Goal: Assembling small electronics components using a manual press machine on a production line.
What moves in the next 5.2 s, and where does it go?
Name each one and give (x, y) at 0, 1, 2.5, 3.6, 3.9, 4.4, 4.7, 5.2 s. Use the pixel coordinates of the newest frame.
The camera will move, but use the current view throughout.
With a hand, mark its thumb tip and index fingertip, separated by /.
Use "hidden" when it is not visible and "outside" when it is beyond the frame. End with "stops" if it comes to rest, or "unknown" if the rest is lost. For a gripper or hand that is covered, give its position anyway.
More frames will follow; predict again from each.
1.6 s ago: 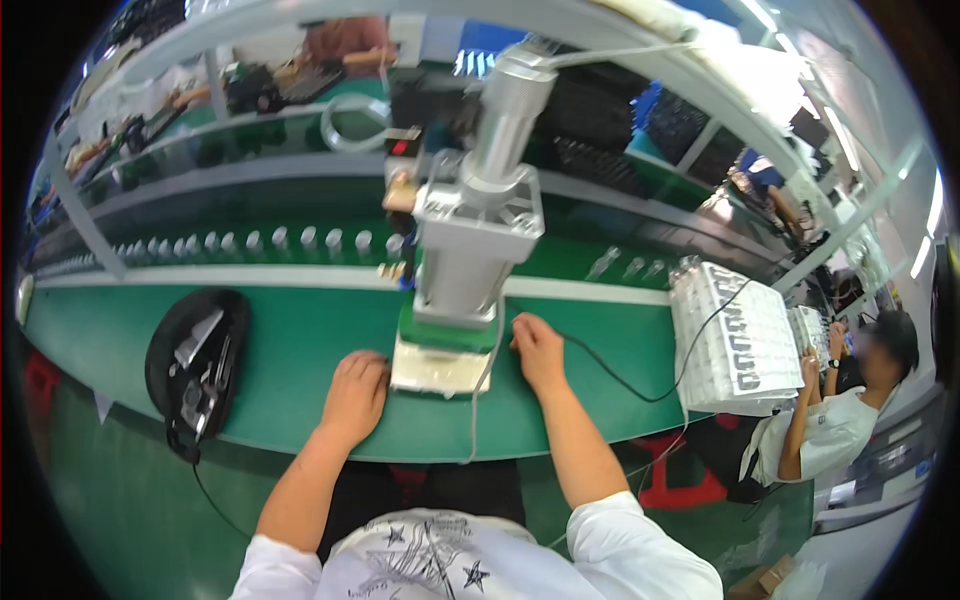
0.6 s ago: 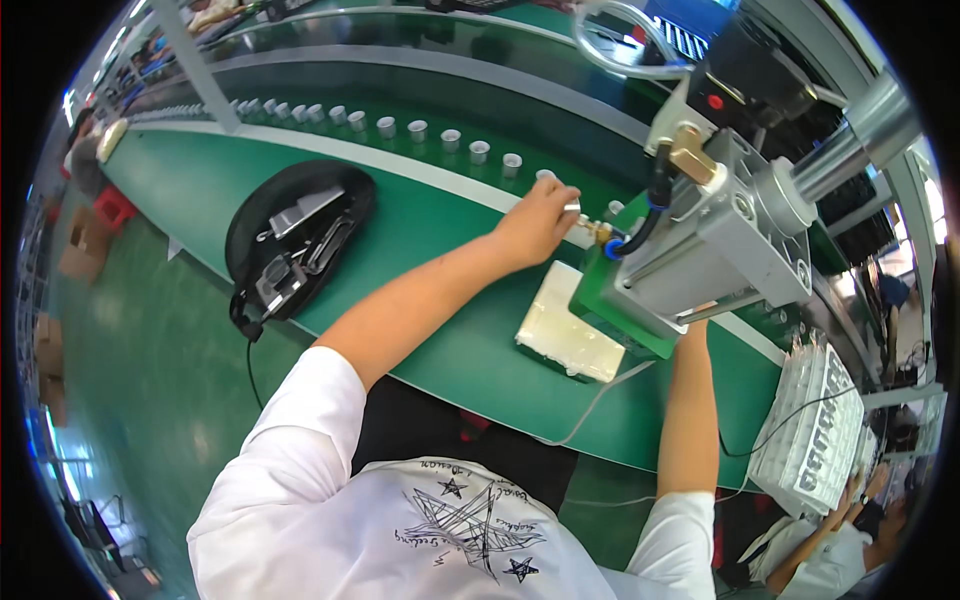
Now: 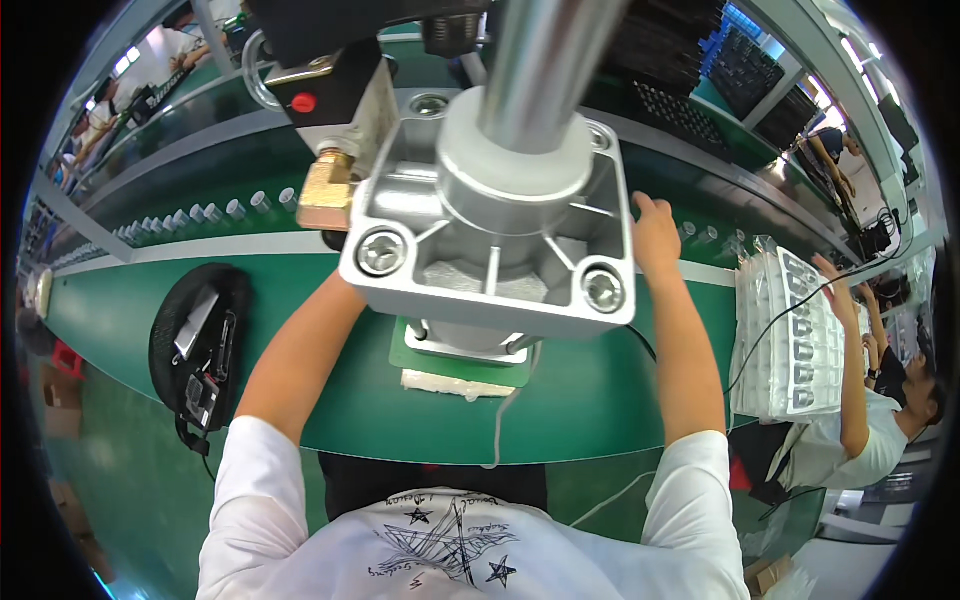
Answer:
small grey cylindrical component: hidden (476, 331) (463, 325) (427, 274) hidden hidden hidden hidden
small grey cylindrical component: hidden hidden hidden hidden hidden (629, 207) (641, 217) (490, 342)
left hand: (422, 239)/(428, 204) (463, 353)/(456, 314) (390, 366)/(388, 362) (438, 290)/(433, 259) (430, 212)/(429, 192) (388, 255)/(388, 234) (381, 264)/(382, 243) (442, 330)/(438, 303)
right hand: (621, 216)/(628, 198) (485, 352)/(476, 311) (561, 286)/(556, 281) (545, 271)/(545, 247) (508, 218)/(509, 199) (619, 209)/(626, 195) (633, 219)/(639, 204) (485, 346)/(474, 308)

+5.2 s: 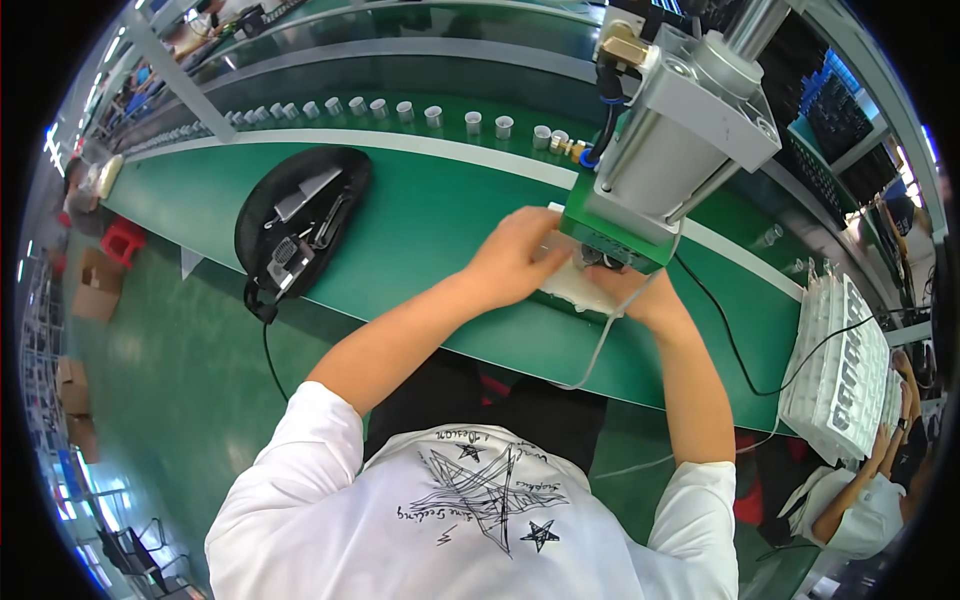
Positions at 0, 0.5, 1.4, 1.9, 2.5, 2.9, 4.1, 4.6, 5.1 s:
small grey cylindrical component: (590, 256) (575, 259) (572, 257) (572, 257) (572, 257) (572, 257) (543, 197) hidden hidden
small grey cylindrical component: (612, 261) (597, 268) (593, 264) (593, 264) (593, 264) (593, 264) hidden hidden hidden
grey cable: (602, 337) (602, 337) (602, 337) (601, 344) (585, 348) (594, 339) stops
left hand: (561, 249)/(563, 225) (565, 277)/(568, 245) (501, 243)/(511, 238) (500, 243)/(511, 238) (493, 255)/(502, 253) (477, 269)/(483, 265) (547, 217)/(543, 183) (569, 167)/(576, 156) (514, 188)/(519, 182)
right hand: (593, 277)/(591, 240) (597, 280)/(611, 249) (567, 356)/(571, 350) (543, 399)/(548, 393) (603, 391)/(603, 382) (682, 271)/(672, 265) (653, 255)/(659, 230) (626, 178)/(631, 160) (699, 192)/(705, 175)

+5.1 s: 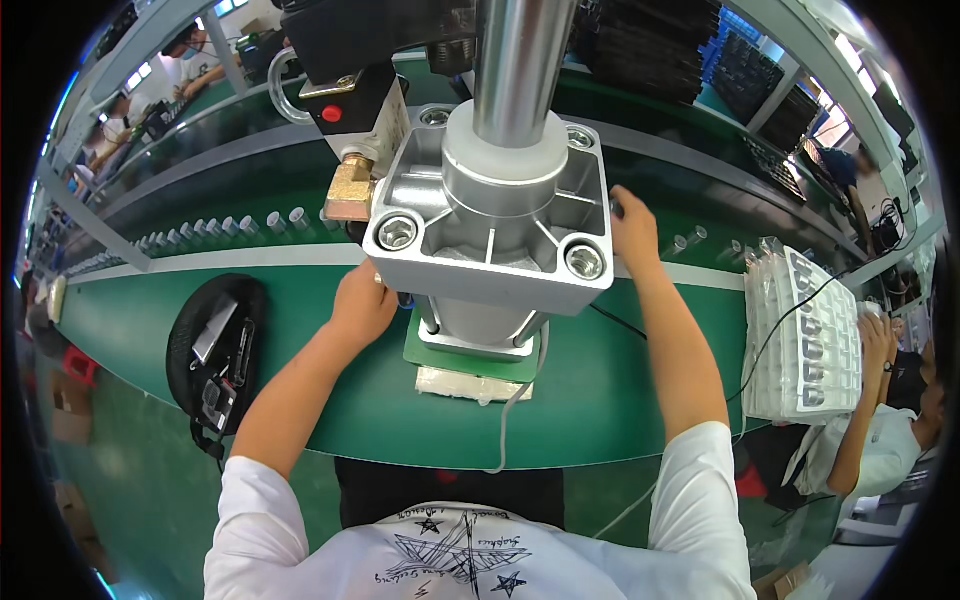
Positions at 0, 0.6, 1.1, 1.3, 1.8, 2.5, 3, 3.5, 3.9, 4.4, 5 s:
small grey cylindrical component: (617, 208) (569, 270) (502, 352) (503, 348) (490, 346) stops
left hand: (406, 277)/(410, 268) (390, 295)/(392, 293) (461, 350)/(457, 314) (478, 353)/(481, 315) (409, 363)/(401, 335) (378, 408)/(368, 381) (358, 413)/(354, 387) (359, 408)/(355, 382) (355, 407)/(349, 382) (355, 401)/(348, 380) (390, 355)/(385, 335)
right hand: (608, 213)/(611, 192) (583, 254)/(580, 233) (504, 363)/(507, 317) (511, 357)/(517, 309) (578, 330)/(581, 315) (596, 342)/(595, 337) (587, 344)/(589, 336) (573, 349)/(566, 346) (574, 353)/(567, 355) (567, 347)/(563, 341) (572, 340)/(573, 329)

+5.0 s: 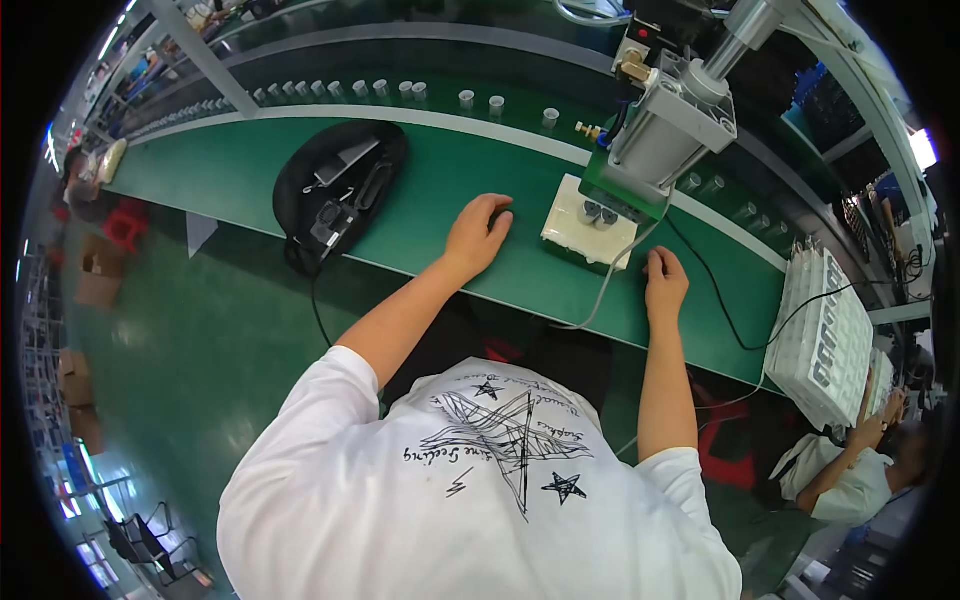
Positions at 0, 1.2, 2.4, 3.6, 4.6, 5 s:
left hand: (509, 218)/(508, 202) (566, 230)/(566, 192) (499, 187)/(502, 184) (584, 244)/(588, 212) (519, 225)/(521, 216) (521, 231)/(521, 227)
right hand: (649, 255)/(650, 248) (622, 243)/(641, 222) (653, 168)/(658, 163) (607, 251)/(617, 225) (671, 253)/(671, 243) (661, 255)/(660, 245)

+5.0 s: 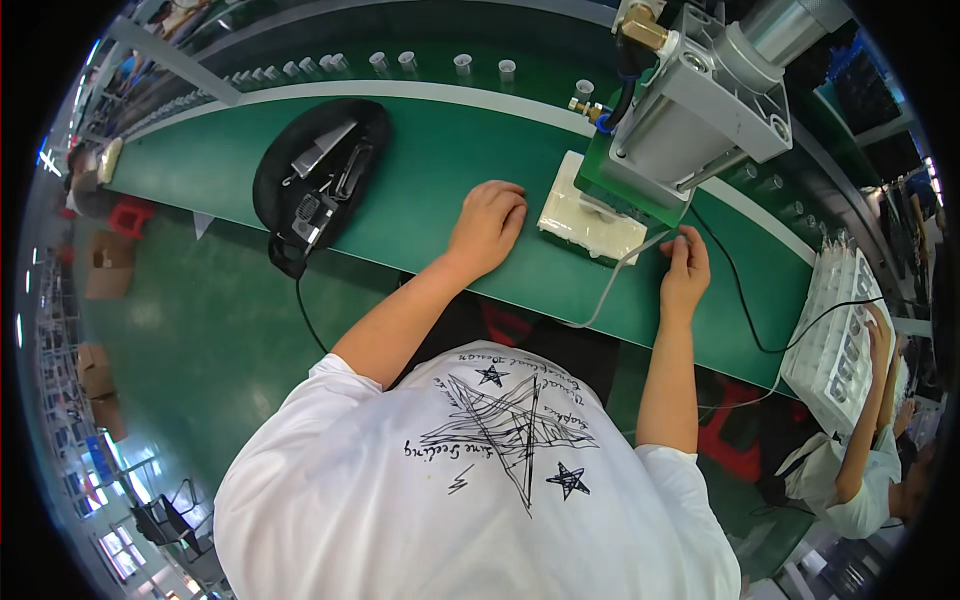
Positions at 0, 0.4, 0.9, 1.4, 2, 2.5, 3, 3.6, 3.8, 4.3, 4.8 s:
small grey cylindrical component: (595, 202) (595, 202) (578, 190) hidden hidden hidden hidden hidden hidden hidden hidden
left hand: (520, 211)/(520, 206) (525, 216)/(524, 202) (584, 206)/(585, 169) (522, 89)/(526, 71) (493, 164)/(495, 161) (482, 190)/(484, 190) (542, 201)/(539, 179) (588, 211)/(597, 175) (555, 202)/(556, 171) (507, 213)/(508, 205) (513, 213)/(513, 196)
right hand: (680, 239)/(679, 227) (673, 238)/(677, 226) (625, 216)/(648, 193) (646, 128)/(649, 115) (697, 134)/(699, 128) (690, 165)/(693, 147) (612, 235)/(628, 202) (615, 216)/(627, 191) (670, 223)/(680, 211) (686, 235)/(683, 228) (677, 237)/(682, 226)

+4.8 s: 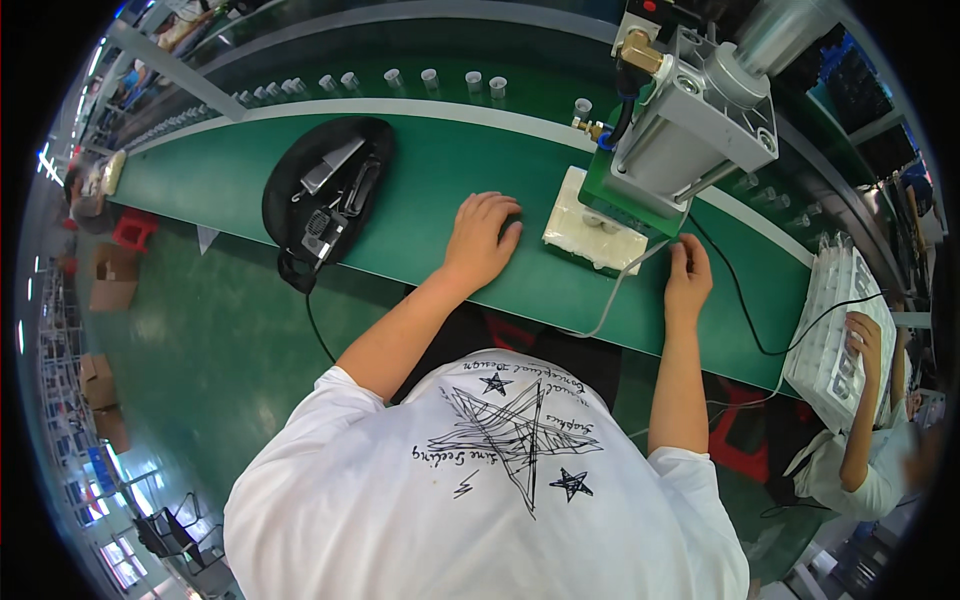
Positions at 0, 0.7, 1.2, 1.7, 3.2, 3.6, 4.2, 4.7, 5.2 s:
small grey cylindrical component: (591, 217) (541, 115) hidden hidden hidden hidden hidden hidden hidden
left hand: (517, 229)/(516, 212) (543, 127)/(539, 110) (515, 126)/(517, 116) (487, 206)/(494, 205) (552, 219)/(547, 193) (509, 229)/(508, 220) (507, 232)/(506, 221) (586, 217)/(588, 180) (536, 110)/(537, 87)
right hand: (676, 247)/(680, 237) (661, 183)/(671, 165) (660, 128)/(673, 115) (720, 159)/(726, 143) (672, 242)/(678, 230) (677, 238)/(674, 233) (671, 243)/(670, 235) (621, 233)/(640, 210) (632, 134)/(637, 125)

